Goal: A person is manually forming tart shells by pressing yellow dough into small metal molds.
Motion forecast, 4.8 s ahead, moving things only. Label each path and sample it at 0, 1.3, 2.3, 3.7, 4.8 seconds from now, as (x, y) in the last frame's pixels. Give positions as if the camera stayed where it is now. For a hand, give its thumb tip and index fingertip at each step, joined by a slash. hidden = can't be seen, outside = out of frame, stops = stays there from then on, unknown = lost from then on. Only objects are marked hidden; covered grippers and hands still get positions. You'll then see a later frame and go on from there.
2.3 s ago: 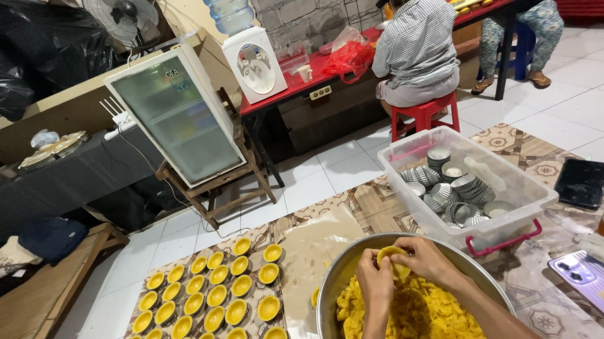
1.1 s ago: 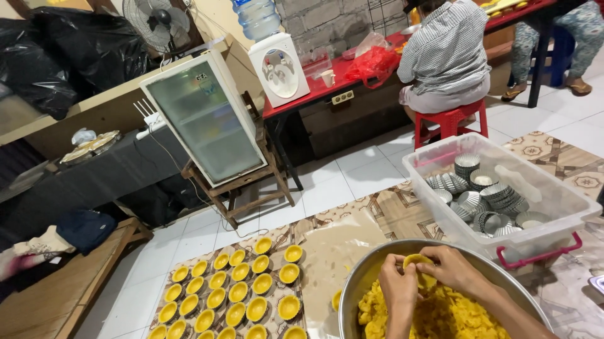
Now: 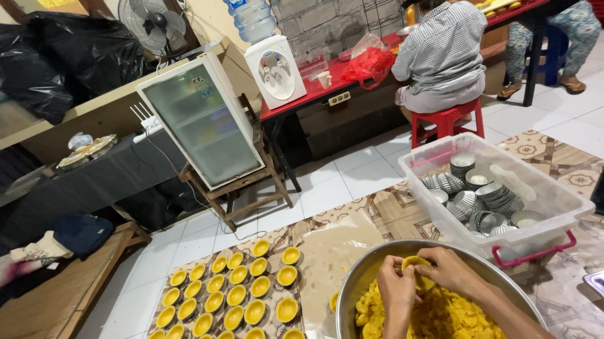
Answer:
right hand: (415, 267)/(417, 272) (411, 267)/(409, 263) (411, 263)/(407, 262) (409, 259)/(408, 263) (409, 261)/(412, 265)

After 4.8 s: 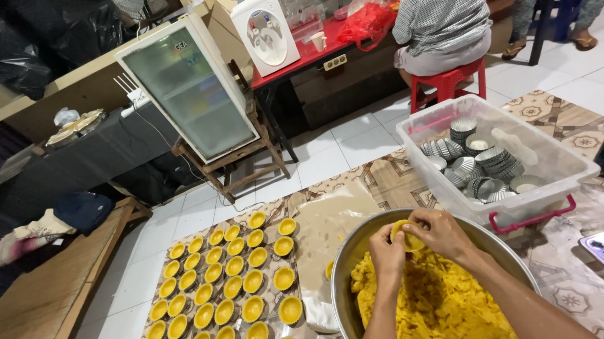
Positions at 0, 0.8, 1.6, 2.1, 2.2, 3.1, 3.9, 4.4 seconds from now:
metal tart mold lined with yellow dough: (407, 235) (400, 233) (394, 238) (395, 243) (396, 242) (386, 229) (384, 231) (399, 231)
left hand: (401, 231)/(409, 223) (393, 225)/(398, 220) (366, 215)/(386, 230) (364, 212)/(388, 233) (364, 212)/(395, 234) (364, 213)/(384, 217) (357, 215)/(385, 227) (410, 229)/(404, 213)
right hand: (405, 228)/(409, 232) (406, 216)/(407, 232) (406, 226)/(414, 241) (401, 228)/(405, 236) (403, 225)/(399, 236) (408, 232)/(402, 234) (404, 226)/(422, 242) (404, 225)/(402, 216)

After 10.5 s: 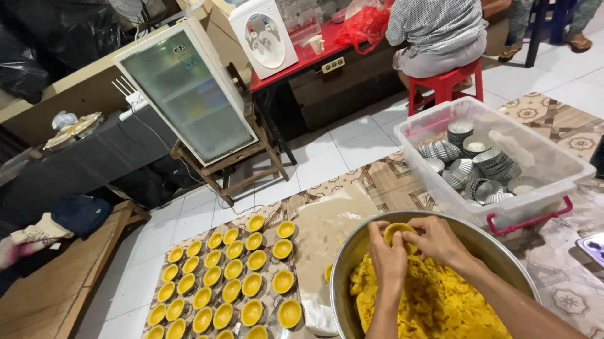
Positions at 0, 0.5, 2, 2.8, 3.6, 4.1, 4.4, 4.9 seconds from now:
metal tart mold lined with yellow dough: (400, 237) (402, 235) (401, 231) (385, 241) (393, 238) (387, 234) (388, 242) (391, 246)
left hand: (395, 233)/(391, 228) (394, 234)/(391, 234) (397, 220)/(399, 222) (347, 221)/(380, 236) (378, 216)/(385, 238) (362, 223)/(372, 222) (354, 218)/(385, 235) (370, 216)/(376, 219)
right hand: (402, 236)/(398, 238) (401, 230)/(397, 228) (401, 222)/(402, 236) (393, 237)/(390, 219) (399, 237)/(400, 240) (396, 231)/(397, 233) (394, 239)/(394, 231) (400, 232)/(397, 229)

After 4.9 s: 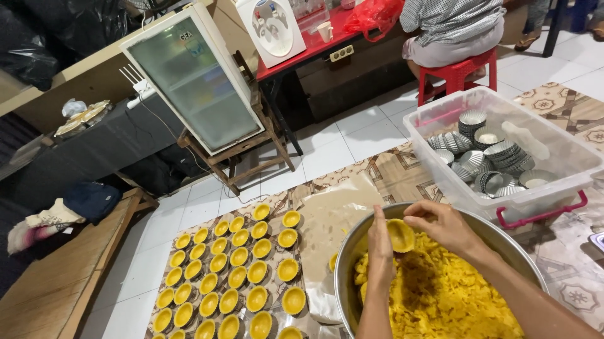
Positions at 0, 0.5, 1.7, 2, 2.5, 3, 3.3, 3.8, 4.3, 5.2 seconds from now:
metal tart mold lined with yellow dough: (397, 235) (390, 225) (402, 228) (402, 231) (406, 228) (407, 237) (410, 229) (407, 231) stops
left hand: (376, 205)/(382, 209) (361, 209)/(390, 221) (371, 211)/(391, 217) (372, 208)/(403, 225) (379, 209)/(393, 217) (376, 209)/(399, 232) (411, 222)/(406, 219) (401, 225)/(404, 219) (393, 221)/(399, 225) (399, 226)/(401, 219)
right hand: (406, 222)/(404, 219) (406, 215)/(404, 219) (405, 225)/(405, 221) (404, 226)/(404, 225) (402, 222)/(412, 227) (403, 230)/(407, 237) (409, 224)/(409, 225) (405, 221)/(404, 225) stops

